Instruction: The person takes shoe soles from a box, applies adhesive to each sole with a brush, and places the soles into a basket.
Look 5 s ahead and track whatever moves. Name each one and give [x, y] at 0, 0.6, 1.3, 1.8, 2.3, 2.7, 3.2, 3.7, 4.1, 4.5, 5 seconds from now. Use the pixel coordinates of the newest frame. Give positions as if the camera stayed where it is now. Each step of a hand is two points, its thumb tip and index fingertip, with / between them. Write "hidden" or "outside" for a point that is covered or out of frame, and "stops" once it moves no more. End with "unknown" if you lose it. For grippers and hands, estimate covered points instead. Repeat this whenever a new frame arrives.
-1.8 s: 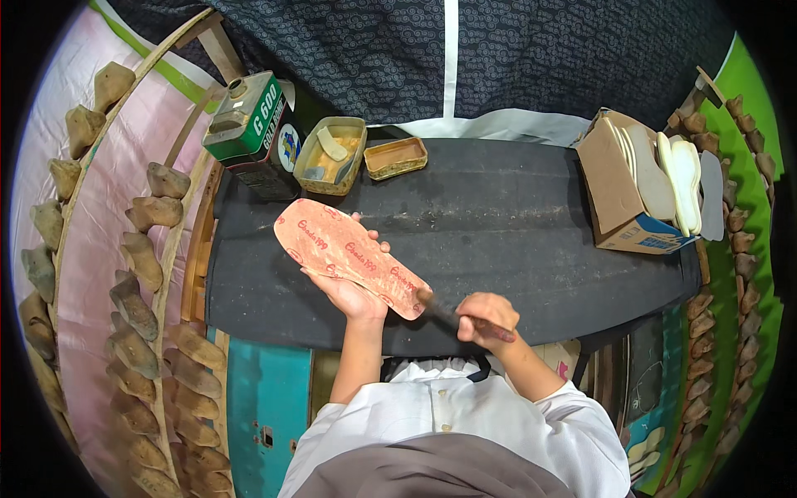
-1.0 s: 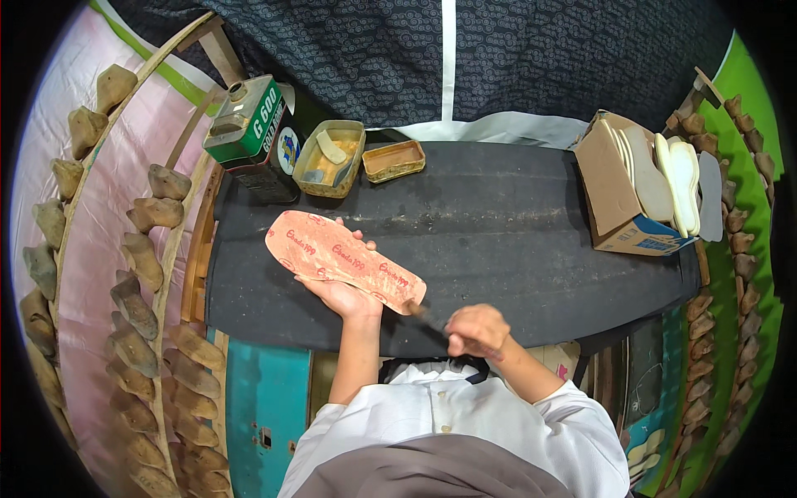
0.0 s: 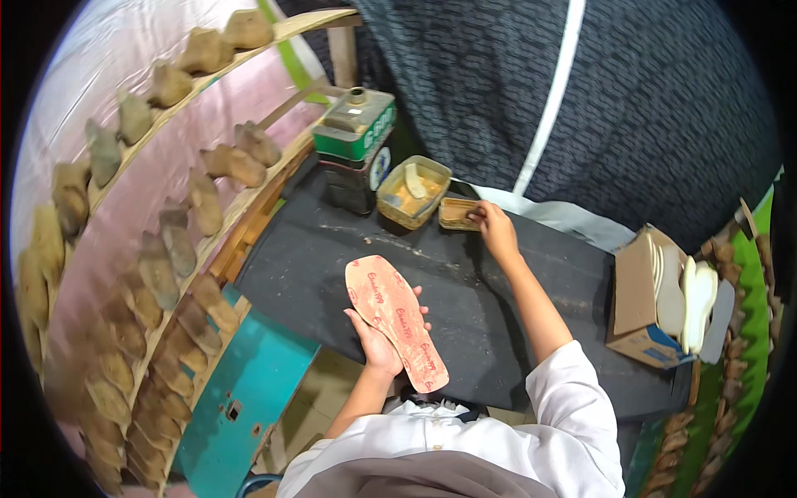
pink sole with red lettering: [397, 321] [405, 349] [407, 495] outside outside outside outside outside outside outside hidden
left hand: [343, 309]/[393, 281] [350, 354]/[384, 309] outside outside outside outside outside outside outside [418, 467]/[407, 466] [591, 393]/[600, 389]
right hand: [477, 218]/[480, 210] [464, 336]/[465, 291] [459, 472]/[437, 458] outside outside outside outside outside [356, 497]/[338, 491] [532, 446]/[543, 439] [630, 417]/[641, 414]

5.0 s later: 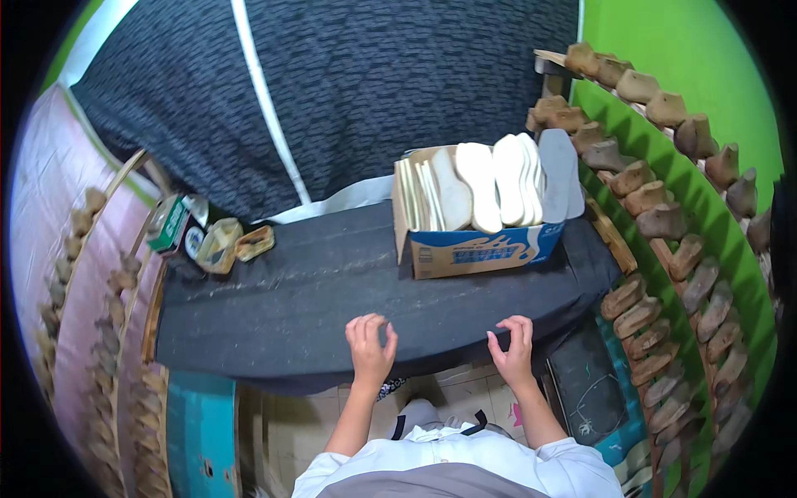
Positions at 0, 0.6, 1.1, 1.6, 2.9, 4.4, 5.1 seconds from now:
glue brush with dark handle: [258, 243] [258, 243] [258, 243] [258, 243] [258, 243] [243, 283] [247, 281]
tan and cream sole: [478, 186] [478, 186] [443, 171] [396, 233] [267, 300] stops
left hand: [389, 331]/[385, 322] [493, 245]/[503, 228] [422, 201]/[419, 191] [351, 301]/[343, 294] [245, 305]/[275, 301] [239, 309]/[266, 298] [241, 310]/[264, 298]
right hand: [493, 334]/[503, 325] [520, 294]/[532, 284] [522, 270]/[532, 259] [430, 292]/[423, 278] [285, 294]/[287, 291] [250, 287]/[235, 273] [252, 293]/[235, 277]

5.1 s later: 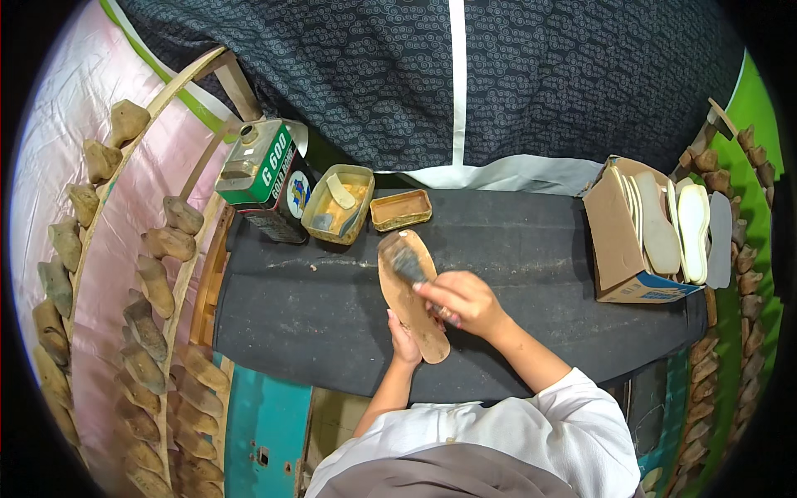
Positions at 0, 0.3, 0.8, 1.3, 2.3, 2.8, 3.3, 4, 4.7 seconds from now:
glue brush with dark handle: [426, 286] [427, 300] [433, 305] [432, 320] [434, 346] [454, 296] [436, 342] [435, 341] [441, 347]
tan and cream sole: [412, 295] [411, 295] [409, 296] [408, 296] [401, 292] [402, 296] [397, 294] [398, 293] [398, 287]
right hand: [438, 307]/[423, 287] [445, 316]/[426, 301] [449, 329]/[430, 320] [453, 328]/[433, 318] [458, 353]/[438, 346] [468, 327]/[450, 315] [458, 351]/[439, 345] [458, 348]/[436, 339] [461, 362]/[442, 353]

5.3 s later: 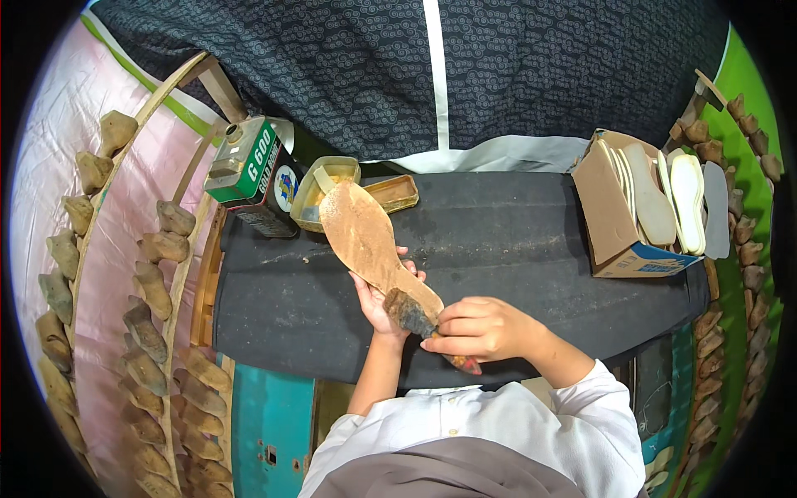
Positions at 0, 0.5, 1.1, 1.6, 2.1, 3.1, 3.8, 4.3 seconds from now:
glue brush with dark handle: [433, 331] [449, 320] [457, 313] [450, 345] [453, 337] [467, 311] [485, 283] [478, 284]
tan and cream sole: [375, 251] [356, 248] [349, 251] [343, 249] [332, 255] [354, 251] [387, 249] [387, 253]
left hand: [349, 275]/[385, 245] [332, 274]/[364, 240] [318, 277]/[355, 242] [314, 274]/[344, 238] [304, 281]/[332, 244] [328, 277]/[366, 245] [352, 270]/[396, 247] [350, 272]/[392, 248]
right hand: [454, 350]/[434, 339] [463, 343]/[443, 333] [470, 334]/[452, 321] [473, 356]/[449, 349] [472, 352]/[451, 344] [459, 332]/[453, 316] [471, 290]/[475, 274] [471, 290]/[474, 273]

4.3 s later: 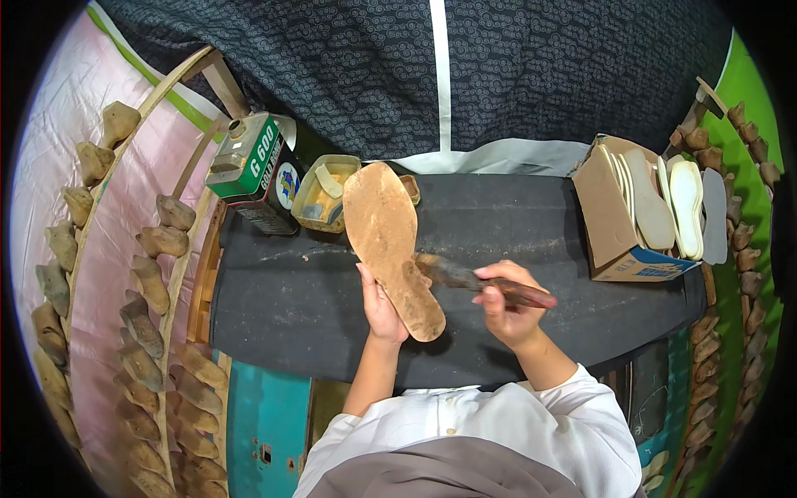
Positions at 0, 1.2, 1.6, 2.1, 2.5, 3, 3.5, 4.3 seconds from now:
glue brush with dark handle: [483, 283] [403, 195] [393, 196] stops
tan and cream sole: [391, 250] [348, 289] [358, 284] [380, 292] [413, 370] [426, 475] outside outside
left hand: [354, 268]/[396, 246] [321, 303]/[353, 279] [333, 297]/[360, 271] [367, 320]/[376, 286] [364, 397]/[352, 371] outside outside outside
right hand: [477, 289]/[479, 272] [403, 206]/[393, 196] [425, 216]/[426, 187] [433, 348]/[434, 294] [483, 383]/[464, 354] [486, 446]/[453, 445] [453, 496]/outside outside

